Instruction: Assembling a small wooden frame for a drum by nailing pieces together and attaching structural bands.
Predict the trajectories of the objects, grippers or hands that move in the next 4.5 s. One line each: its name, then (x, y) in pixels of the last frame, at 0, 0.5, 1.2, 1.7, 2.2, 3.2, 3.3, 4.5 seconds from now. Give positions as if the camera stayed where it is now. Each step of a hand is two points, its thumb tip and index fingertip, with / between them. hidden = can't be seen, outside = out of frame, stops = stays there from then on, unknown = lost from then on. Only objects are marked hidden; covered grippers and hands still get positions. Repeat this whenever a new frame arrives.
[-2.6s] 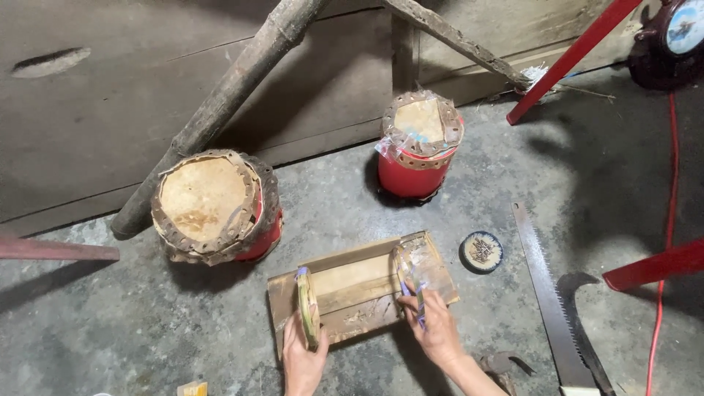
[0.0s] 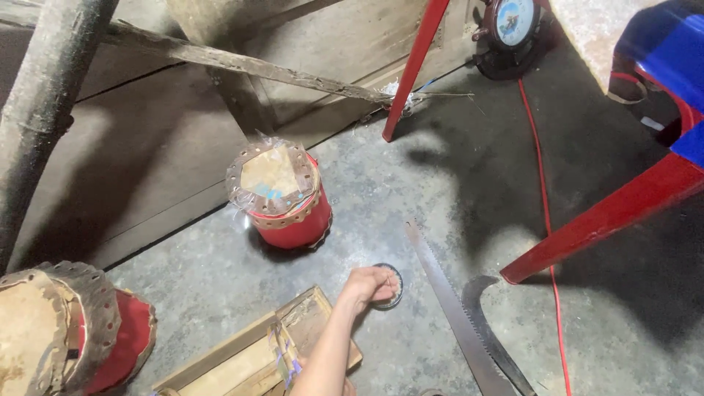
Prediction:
small metal nail: hidden hidden hidden outside (268, 361) (276, 366) (274, 365) (282, 364)
left hand: (388, 274)/(394, 277) (380, 277)/(384, 271) (300, 323)/(313, 318) (256, 395)/(262, 390) (273, 369)/(273, 356) (280, 372)/(276, 367) (284, 368)/(278, 363) (282, 368)/(285, 359)

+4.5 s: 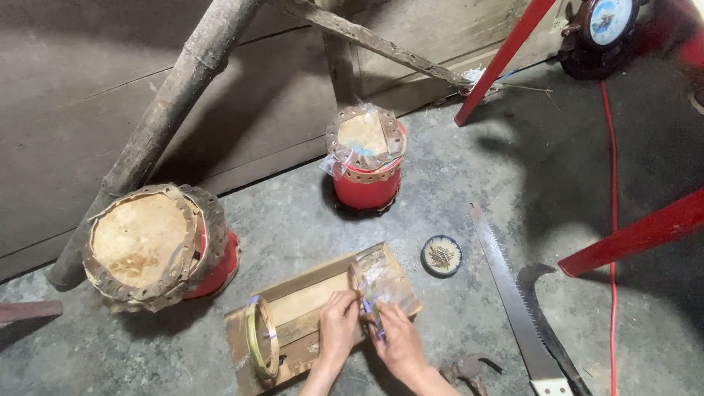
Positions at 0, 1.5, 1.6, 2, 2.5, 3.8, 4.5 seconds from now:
claw hammer: (471, 372) (471, 372) (471, 372) (471, 372) (451, 318) (393, 310) (388, 309)
left hand: (358, 303)/(362, 295) (362, 298)/(359, 290) (363, 299)/(359, 291) (360, 298)/(355, 291) (362, 298)/(356, 291) (365, 302)/(348, 283) (364, 303)/(347, 283)
right hand: (368, 328)/(365, 317) (432, 339)/(429, 316) (447, 346)/(445, 326) unknown

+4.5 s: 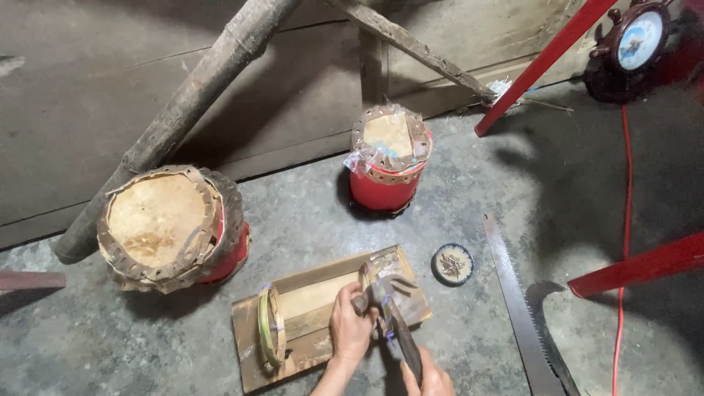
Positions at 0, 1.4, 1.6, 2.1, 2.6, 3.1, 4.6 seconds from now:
claw hammer: (394, 316) (395, 317) (393, 318) (393, 321) (388, 322) (382, 325) (381, 323)
left hand: (374, 307)/(358, 286) (373, 310)/(346, 272) (375, 310)/(348, 276) (374, 322)/(372, 316) (368, 319)/(367, 314) (367, 318)/(367, 316) (366, 326)/(367, 317)

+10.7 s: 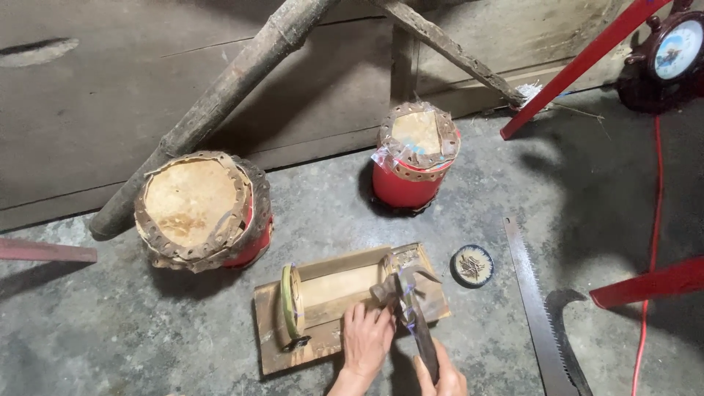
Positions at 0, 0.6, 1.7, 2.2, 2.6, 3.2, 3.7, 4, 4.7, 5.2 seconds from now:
claw hammer: (415, 311) (416, 311) (413, 313) (412, 312) (414, 309) (415, 311) (471, 366) outside hidden hidden
left hand: (390, 318)/(389, 307) (388, 321)/(388, 305) (388, 321)/(387, 309) (388, 321)/(387, 310) (388, 319)/(388, 309) (389, 320)/(388, 308) (395, 322)/(393, 295) (394, 325)/(391, 297) (274, 317)/(269, 304) (294, 311)/(291, 297)

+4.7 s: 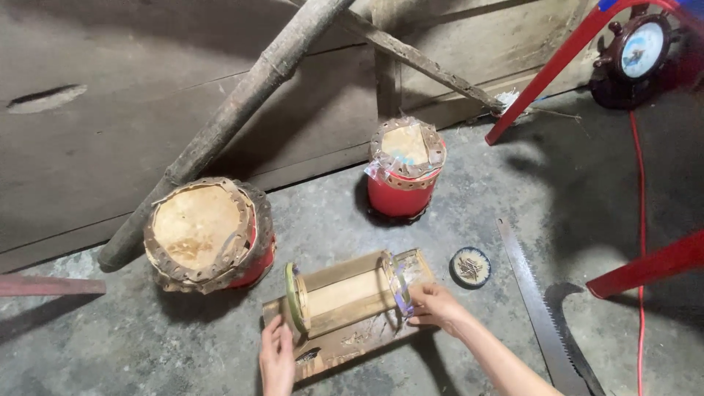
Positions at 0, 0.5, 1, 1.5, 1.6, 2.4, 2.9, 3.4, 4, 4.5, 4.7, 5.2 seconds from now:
left hand: (285, 328)/(279, 317) (304, 321)/(300, 309) (305, 324)/(299, 310) (309, 319)/(300, 308) (308, 325)/(301, 310) (298, 328)/(300, 319) (305, 328)/(304, 321) (309, 328)/(302, 314) (309, 328)/(307, 309) (294, 316)/(294, 299) stops
right hand: (406, 291)/(405, 298) (405, 310)/(400, 298) (404, 307)/(400, 294) (405, 305)/(398, 295) (404, 307)/(397, 292) (409, 300)/(404, 285) (400, 303)/(400, 286) (404, 294)/(400, 280) (416, 276)/(404, 274) (403, 293)/(402, 277) (406, 293)/(402, 275) (452, 278)/(444, 270)

